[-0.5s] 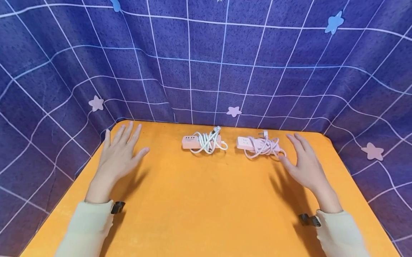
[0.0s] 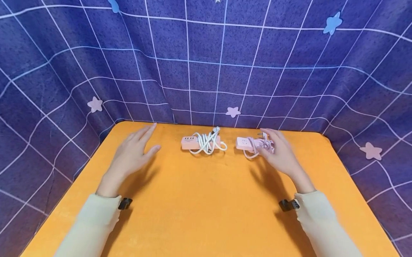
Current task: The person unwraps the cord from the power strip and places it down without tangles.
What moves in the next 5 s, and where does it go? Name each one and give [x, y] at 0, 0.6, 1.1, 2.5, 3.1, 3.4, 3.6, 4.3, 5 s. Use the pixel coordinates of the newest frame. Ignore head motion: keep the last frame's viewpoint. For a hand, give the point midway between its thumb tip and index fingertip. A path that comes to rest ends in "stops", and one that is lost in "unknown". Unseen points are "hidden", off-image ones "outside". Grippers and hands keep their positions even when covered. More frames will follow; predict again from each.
left hand: [154, 134] [175, 136] [184, 139] [187, 142] [188, 143] [192, 143] [195, 143] [197, 144] [199, 137]
right hand: [255, 139] [233, 136] [219, 137] [211, 142] [208, 144] [207, 144] [207, 144] [207, 144] [213, 140]

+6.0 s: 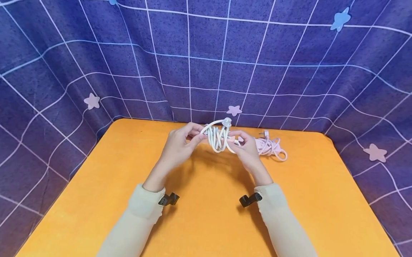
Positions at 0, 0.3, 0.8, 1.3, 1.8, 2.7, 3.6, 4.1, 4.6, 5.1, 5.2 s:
peach-pink power strip with white cord: [216, 136] [220, 135] [225, 130] [230, 126] [232, 124] [232, 125] [228, 130] [226, 132] [225, 135] [228, 133] [229, 132]
left hand: [201, 134] [202, 134] [199, 140] [203, 149] [201, 152] [196, 134] [197, 133] [196, 127] [190, 116] [188, 106] [188, 105]
right hand: [223, 139] [228, 139] [237, 134] [242, 131] [246, 129] [246, 131] [243, 133] [241, 135] [239, 138] [242, 136] [243, 135]

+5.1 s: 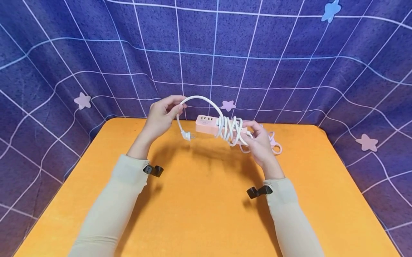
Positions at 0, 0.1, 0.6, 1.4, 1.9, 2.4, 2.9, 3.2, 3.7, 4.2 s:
left hand: [180, 103] [180, 102] [181, 102] [178, 106] [173, 112] [168, 115] [161, 117] [157, 121] [156, 131] [158, 141]

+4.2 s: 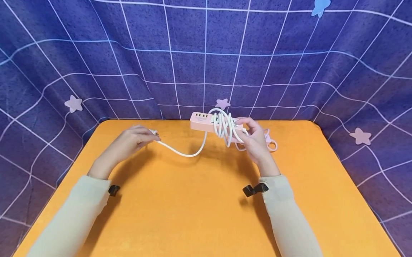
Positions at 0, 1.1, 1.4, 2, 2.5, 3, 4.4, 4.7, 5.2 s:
left hand: [152, 142] [168, 158] [179, 145] [194, 143] [198, 145] [199, 147] [186, 117] [184, 111] [183, 105]

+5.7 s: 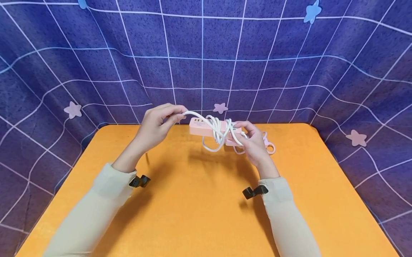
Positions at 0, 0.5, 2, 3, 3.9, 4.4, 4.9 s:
left hand: [180, 115] [180, 128] [151, 168] [153, 168] [183, 135] [188, 137] [187, 133]

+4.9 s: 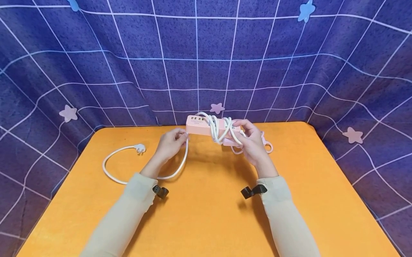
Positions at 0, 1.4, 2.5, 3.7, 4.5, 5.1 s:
left hand: [184, 135] [178, 104] [175, 135] [158, 163] [171, 158] [188, 152]

